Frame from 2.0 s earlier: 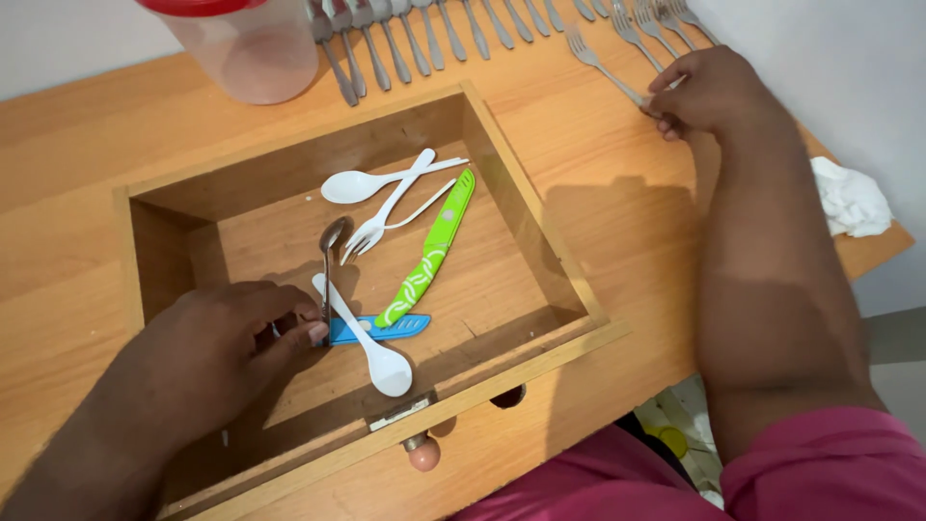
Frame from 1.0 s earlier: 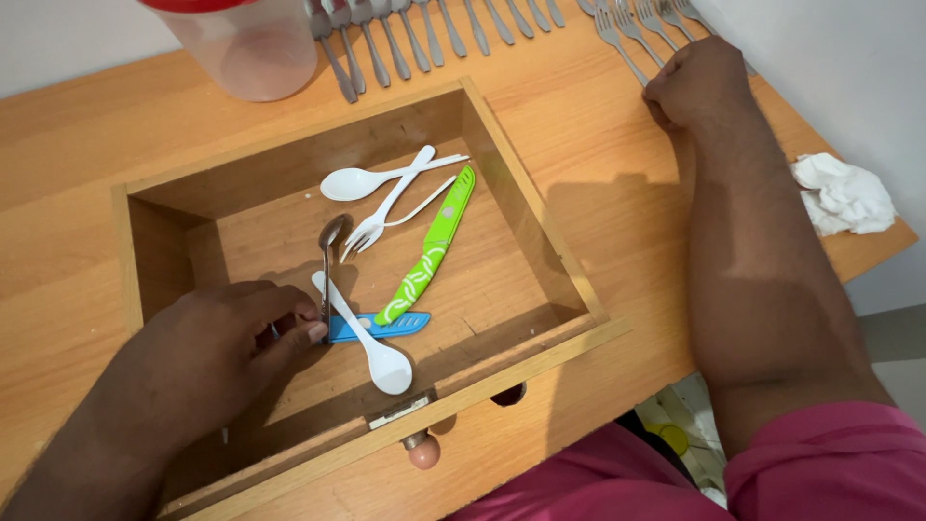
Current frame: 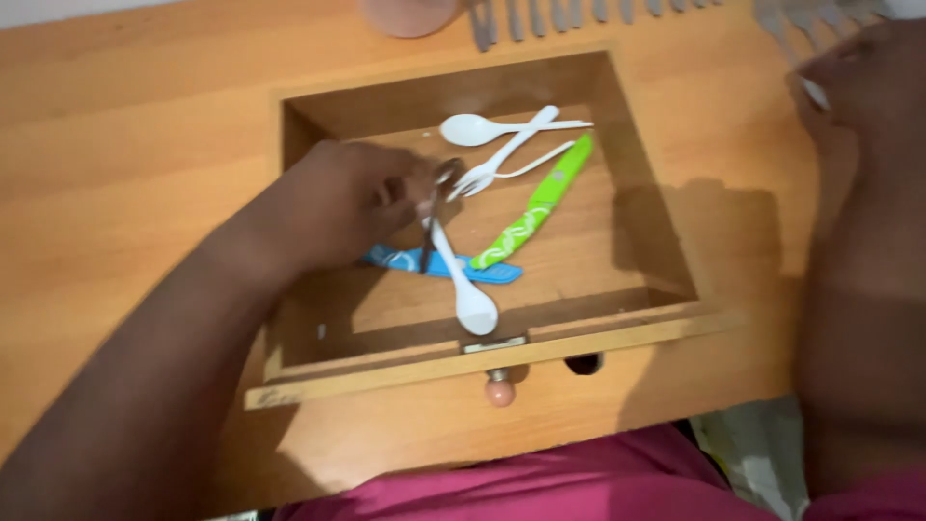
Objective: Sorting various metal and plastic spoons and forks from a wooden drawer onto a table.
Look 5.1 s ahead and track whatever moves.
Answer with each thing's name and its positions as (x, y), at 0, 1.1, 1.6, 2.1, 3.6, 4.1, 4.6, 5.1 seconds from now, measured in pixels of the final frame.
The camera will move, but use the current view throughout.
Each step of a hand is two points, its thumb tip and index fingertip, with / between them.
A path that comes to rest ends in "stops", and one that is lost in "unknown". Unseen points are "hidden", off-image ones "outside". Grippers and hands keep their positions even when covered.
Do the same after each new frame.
off-white plastic fork: (518, 171) (543, 104) (638, 42) (775, 37) (770, 43) (776, 37) stops
white plastic fork: (505, 152) (505, 152) (505, 152) (505, 152) (505, 152) (505, 152) (505, 152) (527, 175)
left hand: (412, 206)/(425, 196) (477, 55)/(471, 52) (428, 161)/(391, 184) (417, 250)/(418, 258) (422, 256)/(424, 262) (425, 214)/(417, 211) (463, 185)/(451, 168) (455, 194)/(453, 181)
right hand: (809, 68)/(831, 73) (587, 179)/(580, 153) (660, 81)/(619, 81) (776, 74)/(772, 87) (782, 89)/(784, 90) (789, 53)/(804, 55) (764, 35)/(782, 32) (682, 60)/(698, 51)

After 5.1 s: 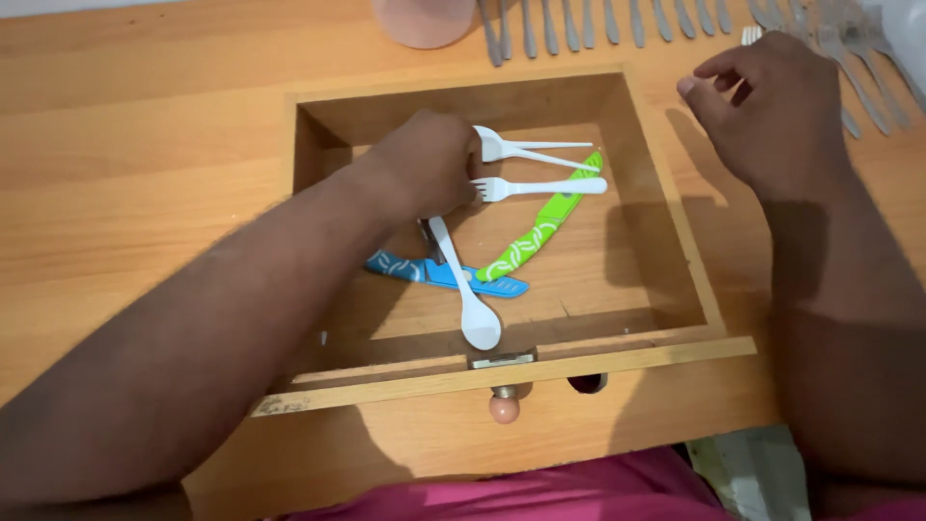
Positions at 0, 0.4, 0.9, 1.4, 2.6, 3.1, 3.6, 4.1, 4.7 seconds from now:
white plastic fork: (537, 187) (570, 144) (587, 99) (727, 28) (751, 78) stops
small white plastic spoon: (464, 287) (464, 287) (464, 287) (464, 287) (464, 287) (464, 287) (464, 287) (464, 287) (477, 240)
left hand: (465, 203)/(464, 190) (491, 132)/(486, 127) (449, 175)/(431, 184) (421, 245)/(427, 241) (426, 253)/(425, 245) (424, 257)/(423, 246) (422, 258)/(424, 247) (416, 257)/(441, 232) (412, 236)/(412, 239)
right hand: (693, 83)/(709, 75) (611, 170)/(611, 146) (630, 155)/(614, 139) (709, 112)/(716, 101) (760, 127)/(765, 131) (765, 125)/(767, 130) (773, 107)/(781, 120) (767, 99)/(785, 99) (751, 96)/(773, 91)

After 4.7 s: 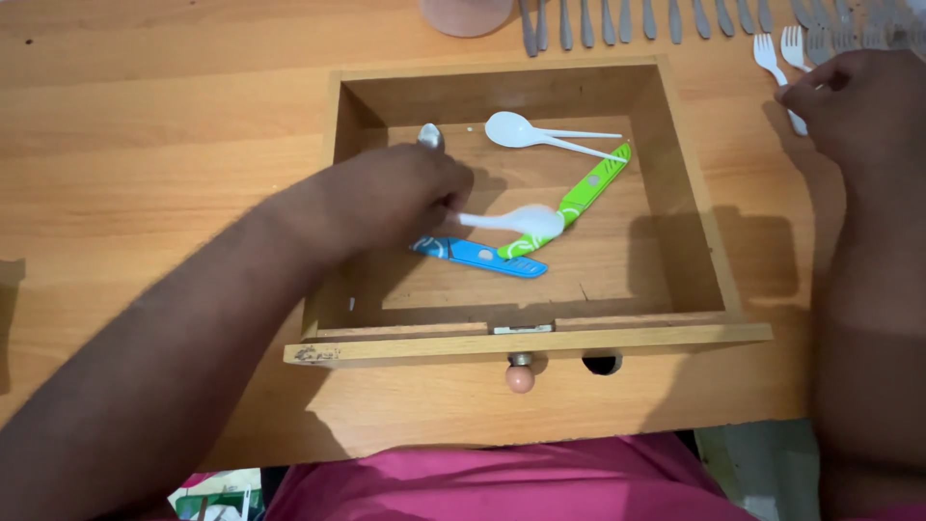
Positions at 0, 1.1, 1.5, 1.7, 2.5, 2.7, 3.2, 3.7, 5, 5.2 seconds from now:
small white plastic spoon: (503, 221) (620, 103) (776, 33) (773, 88) (772, 84) (772, 84) (758, 81) (769, 68) stops
white plastic spoon: (551, 133) (551, 133) (551, 133) (551, 133) (551, 133) (551, 133) (551, 133) (555, 127) (607, 96) (690, 45)
left hand: (441, 213)/(441, 216) (517, 229)/(512, 224) (479, 243)/(478, 244) (479, 252)/(481, 251) (476, 257)/(477, 250) (477, 257)/(477, 251) (474, 181)/(478, 173) (510, 126)/(516, 114) (562, 23)/(544, 19) (479, 85)/(477, 84)
right hand: (791, 95)/(815, 90) (635, 198)/(623, 174) (776, 96)/(780, 91) (783, 126)/(788, 127) (781, 136)/(786, 136) (780, 133)/(785, 137) (768, 119)/(795, 126) (780, 94)/(804, 104) (658, 149)/(664, 133) (725, 109)/(727, 96)

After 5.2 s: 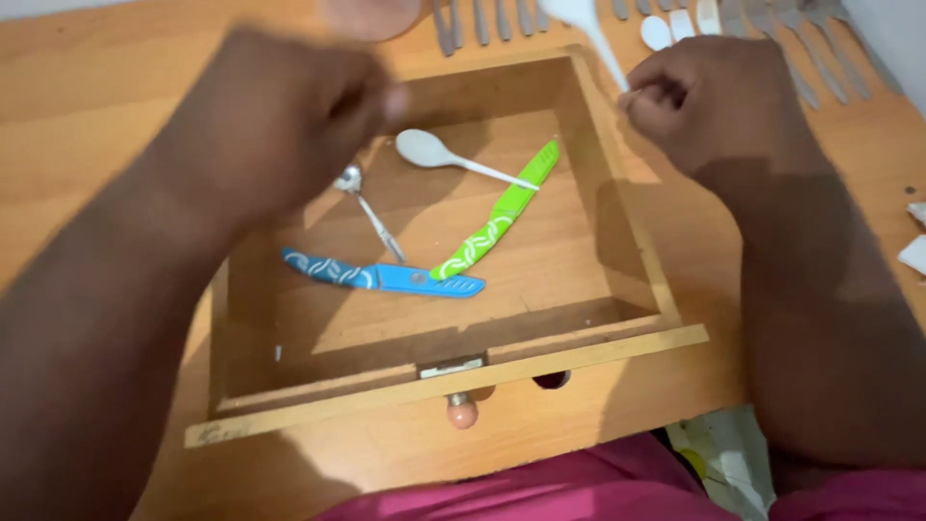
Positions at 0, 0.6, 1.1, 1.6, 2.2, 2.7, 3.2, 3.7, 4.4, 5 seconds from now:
white plastic spoon: (599, 41) (662, 62) (667, 67) (678, 68) (671, 72) stops
white plastic spoon: (464, 164) (464, 164) (464, 164) (464, 164) (464, 164) (464, 164) (459, 155) (562, 124) (659, 49) (654, 93)
wooden drawer: (431, 243) (431, 243) (406, 238) (384, 235) (404, 220) stops
left hand: (380, 106)/(380, 104) (363, 248)/(354, 251) (318, 233)/(307, 230) (297, 224)/(281, 218) (308, 201)/(293, 195) (418, 135)/(424, 131) (432, 150)/(431, 141) (511, 113)/(531, 82) (517, 112)/(476, 108) (367, 336)/(355, 318)
right hand: (641, 101)/(641, 87) (691, 113)/(682, 125) (691, 98)/(674, 93) (694, 101)/(691, 120) (700, 93)/(711, 103) (684, 89)/(705, 94) (669, 89)/(679, 80) (567, 179)/(568, 150) (631, 113)/(639, 87) (657, 149)/(661, 141)

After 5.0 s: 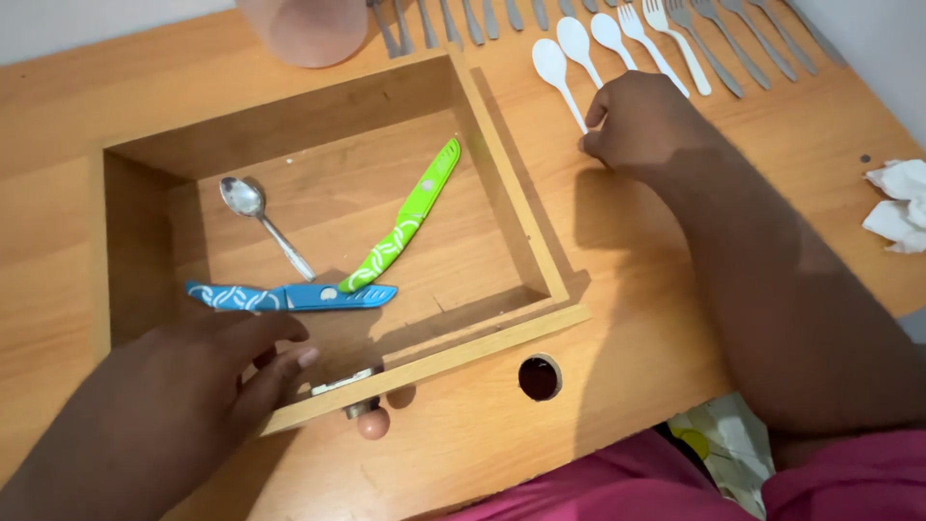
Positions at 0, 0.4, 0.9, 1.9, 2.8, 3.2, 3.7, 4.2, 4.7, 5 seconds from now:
small metal spoon: (269, 227) (269, 227) (269, 227) (269, 227) (309, 135) (448, 141) (501, 48) (515, 53) (527, 111) (526, 104)
blue patterned knife with sheath: (291, 297) (291, 297) (291, 297) (319, 310) (289, 270) stops
left hand: (291, 366)/(284, 348) (305, 350)/(298, 352) (304, 355)/(303, 355) (286, 342)/(305, 337) (249, 76)/(250, 84) unknown
right hand: (595, 144)/(599, 135) (602, 122)/(603, 138) (597, 122)/(606, 137) (586, 125)/(612, 123) (564, 82)/(568, 81) (509, 227)/(496, 199) (541, 137)/(536, 124) (553, 111)/(549, 106) (559, 141)/(564, 142) (555, 141)/(557, 135)

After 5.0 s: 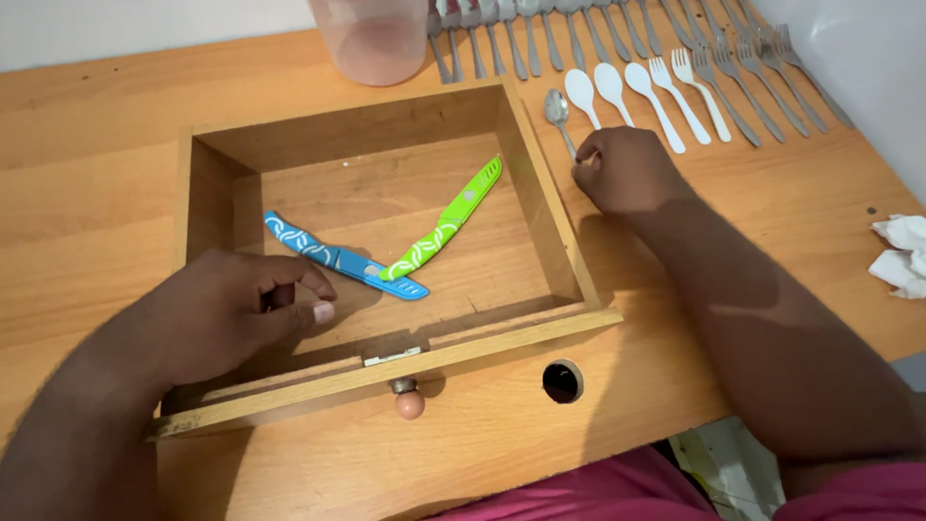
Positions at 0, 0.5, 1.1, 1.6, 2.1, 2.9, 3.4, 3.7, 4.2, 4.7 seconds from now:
blue patterned knife with sheath: (343, 260) (343, 260) (343, 260) (351, 270) (342, 198) (482, 121) (491, 157) (516, 192) (648, 137) (685, 204)
left hand: (318, 317)/(318, 321) (323, 315)/(321, 320) (278, 237)/(287, 219) (280, 266)/(292, 262) (406, 263)/(397, 234) (385, 110)/(379, 109) (404, 167)/(394, 185) (446, 210)/(421, 234) (327, 303)/(340, 283) (309, 321)/(320, 306)
right hand: (584, 171)/(585, 166) (584, 156)/(581, 158) (582, 146)/(586, 142) (581, 147)/(584, 145) (547, 191)/(546, 186) (565, 173)/(546, 175) (565, 177)/(548, 173) (524, 215)/(510, 161) (654, 156)/(649, 134) (702, 217)/(700, 174)

